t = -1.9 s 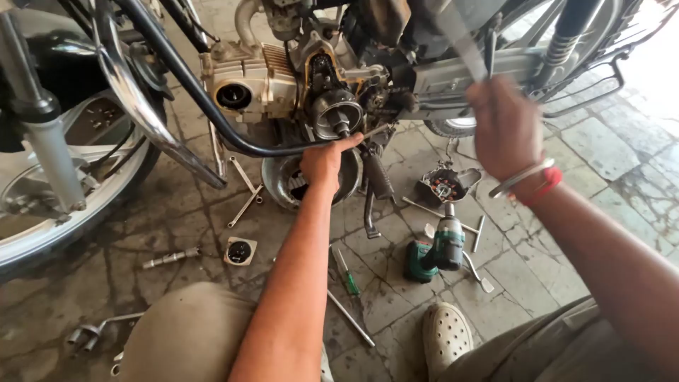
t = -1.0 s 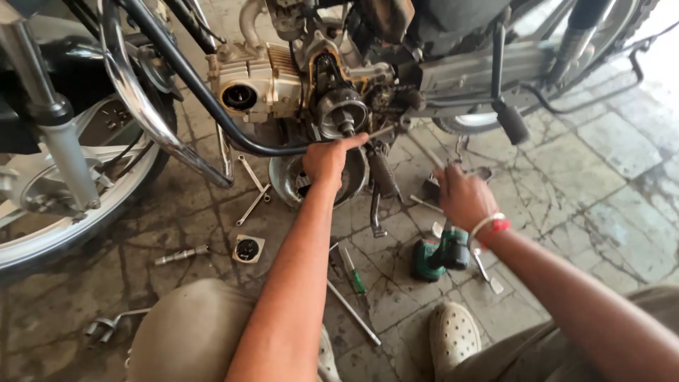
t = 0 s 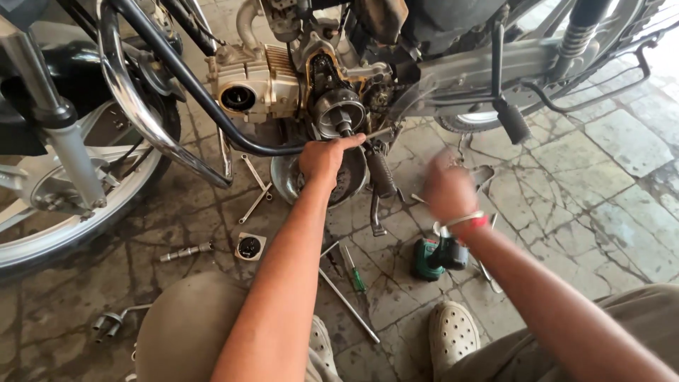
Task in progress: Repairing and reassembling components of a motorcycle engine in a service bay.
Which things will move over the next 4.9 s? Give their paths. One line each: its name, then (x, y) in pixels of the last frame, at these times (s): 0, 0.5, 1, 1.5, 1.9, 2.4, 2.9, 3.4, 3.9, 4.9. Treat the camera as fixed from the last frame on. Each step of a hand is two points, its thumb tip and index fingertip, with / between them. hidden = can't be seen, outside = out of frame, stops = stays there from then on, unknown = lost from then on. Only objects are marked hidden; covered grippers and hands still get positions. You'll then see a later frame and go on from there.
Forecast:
long steel socket wrench: (435, 139) (445, 131) (456, 123) (436, 139) (443, 147) (430, 149) (426, 150) (421, 144) (467, 81) (473, 70)
short steel handle rod: (371, 135) (370, 138) (364, 139) (357, 140) (359, 140) stops
left hand: (360, 137)/(337, 158) (361, 139)/(334, 156) (346, 139)/(337, 156) (322, 140)/(310, 154) (332, 137)/(325, 158) (338, 130)/(338, 154) (356, 125)/(333, 124) (343, 132)/(339, 156) (345, 146)/(326, 157) (344, 145)/(319, 156)
right hand: (435, 181)/(445, 157) (481, 124)/(475, 128) (452, 150)/(456, 168) (435, 163)/(439, 180) (438, 170)/(435, 189) (425, 172)/(425, 193) (424, 173)/(425, 193) (424, 166)/(425, 178) (453, 136)/(452, 144) (449, 127)/(444, 144)

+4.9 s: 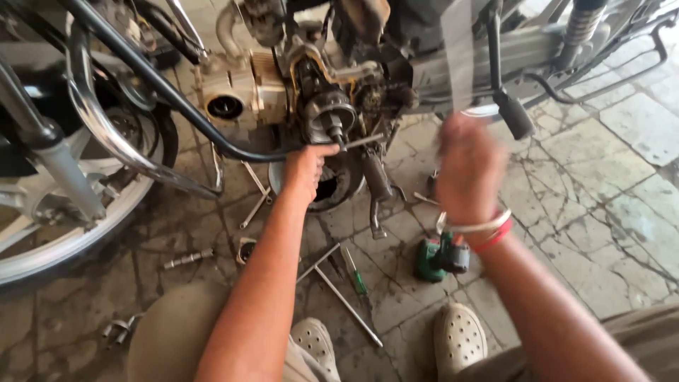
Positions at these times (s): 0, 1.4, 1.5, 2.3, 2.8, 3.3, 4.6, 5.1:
long steel socket wrench: (459, 66) (397, 178) (394, 184) (411, 144) (379, 198) (421, 215) (389, 293) (389, 294)
short steel handle rod: (355, 143) (355, 145) (353, 148) (353, 146) (332, 145) hidden hidden (313, 172)
left hand: (336, 147)/(310, 160) (333, 147)/(315, 162) (332, 142)/(316, 159) (332, 142)/(319, 150) (319, 103)/(311, 111) (317, 133)/(308, 148) (297, 164)/(296, 163) (294, 178)/(294, 170)
right hand: (436, 128)/(433, 145) (448, 158)/(462, 146) (398, 194)/(404, 210) (406, 169)/(407, 185) (386, 216)/(384, 234) (409, 237)/(400, 257) (392, 318)/(404, 322) (387, 310)/(399, 315)

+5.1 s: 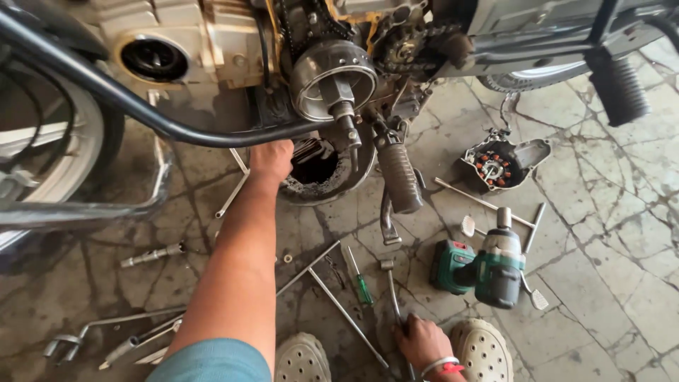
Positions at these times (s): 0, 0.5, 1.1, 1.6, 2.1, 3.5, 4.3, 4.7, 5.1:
long steel socket wrench: (397, 309) (395, 306) (396, 311) (394, 313) (402, 339) stops
hex-bodied flywheel puller: (343, 108) (343, 108) (343, 108) (343, 108) (343, 108) (335, 98) (329, 95) (337, 147) (401, 227)
short steel handle rod: (306, 146) (305, 149) hidden hidden hidden (332, 141) hidden hidden hidden
round steel flywheel rotor: (333, 82) (333, 82) (333, 82) (333, 82) (333, 82) (333, 82) (327, 72) (337, 122) (385, 190)
left hand: (282, 154)/(281, 143) (286, 161)/(281, 156) (293, 162)/(282, 149) (253, 178)/(225, 179) (268, 178)/(241, 175) (339, 143)/(337, 134) (286, 101)/(275, 86) (270, 98)/(265, 123) (434, 337)/(378, 150)
right hand: (393, 325)/(406, 329) (394, 325)/(406, 327) (394, 326)/(407, 328) (392, 318)/(408, 318) (397, 314)/(413, 316) (336, 124)/(361, 126) (336, 74)/(324, 96) (352, 129)/(343, 163) (416, 214)/(406, 236)

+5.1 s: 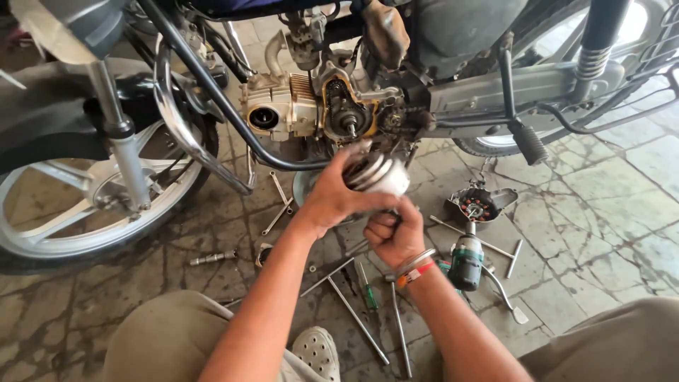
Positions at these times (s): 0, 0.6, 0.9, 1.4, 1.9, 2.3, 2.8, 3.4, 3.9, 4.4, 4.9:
hex-bodied flywheel puller: (390, 210) (410, 193) (443, 229) (457, 227) (456, 233) (450, 235) (433, 220) (369, 236) (355, 246) (358, 253) (361, 253)
short steel handle rod: hidden hidden (421, 285) (436, 277) (438, 279) (429, 284) (422, 277) (462, 199) (437, 219) (417, 237) (399, 251)
round steel flywheel rotor: (378, 177) (359, 185) (401, 201) (416, 192) (417, 194) (410, 189) (385, 178) (352, 230) (324, 246) (328, 249) (329, 250)
left hand: (385, 200)/(370, 145) (335, 144)/(351, 135) (381, 275)/(408, 145) (426, 256)/(439, 149) (426, 254)/(453, 144) (440, 253)/(456, 136) (446, 164)/(412, 160) (375, 184)/(383, 229) (329, 209)/(346, 248) (332, 212)/(350, 245) (330, 209)/(350, 238)
right hand: (395, 193)/(391, 207) (379, 206)/(381, 188) (437, 209)/(426, 223) (460, 202)/(448, 214) (463, 206)/(458, 219) (467, 206)/(459, 219) (458, 191)/(440, 204) (398, 254)/(389, 218) (356, 256)/(366, 255) (347, 275)/(365, 249) (365, 249)/(368, 243)

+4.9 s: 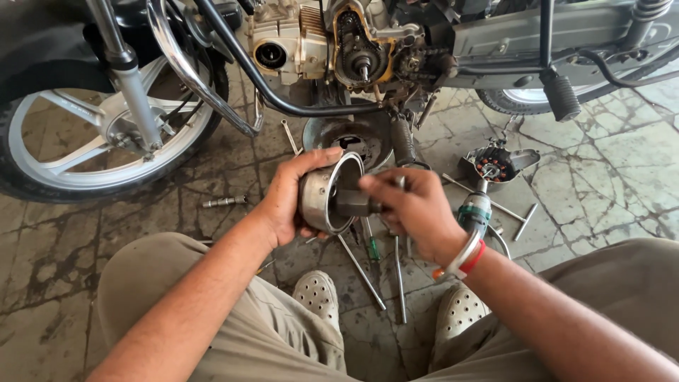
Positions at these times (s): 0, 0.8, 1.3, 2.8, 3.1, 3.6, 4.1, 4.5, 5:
hex-bodied flywheel puller: (363, 199) (475, 179) (477, 167) (487, 152) (598, 170) (578, 285) outside (604, 307) (557, 314)
short steel handle rod: (398, 196) (485, 242) (482, 232) (488, 226) (578, 224) outside outside (612, 342) (582, 351)
round steel flywheel rotor: (330, 193) (315, 210) (317, 204) (302, 199) (358, 208) (522, 145) outside (602, 266) (569, 276)
left hand: (327, 147)/(348, 179) (330, 206)/(297, 193) (308, 187)/(321, 200) (278, 186)/(312, 187) (324, 184)/(373, 186) (468, 103)/(536, 107) outside/(675, 86) (352, 188)/(348, 184) (303, 164)/(303, 166)
right hand: (363, 191)/(367, 187) (496, 153)/(486, 167) (499, 142)/(489, 156) (518, 119)/(496, 135) (625, 99)/(590, 128) (544, 198)/(532, 225) outside (613, 278)/(615, 286) (566, 288)/(570, 306)

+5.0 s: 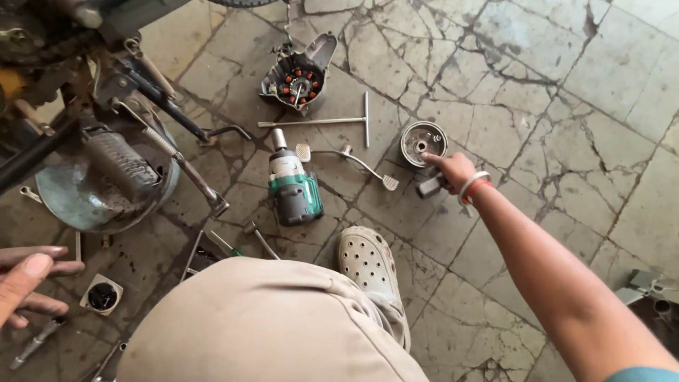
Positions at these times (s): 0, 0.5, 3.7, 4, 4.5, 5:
short steel handle rod: (465, 204) (465, 187) hidden hidden hidden hidden
steel T-handle socket wrench: (196, 272) (196, 272) (196, 272) (196, 272) (253, 257) (164, 278)
left hand: (39, 260)/(56, 251) (69, 245)/(73, 239) outside outside outside (46, 189)/(106, 198)
right hand: (426, 157)/(438, 172) (400, 147)/(405, 150) outside (218, 312)/(221, 299) (296, 280)/(298, 273) (173, 225)/(169, 227)

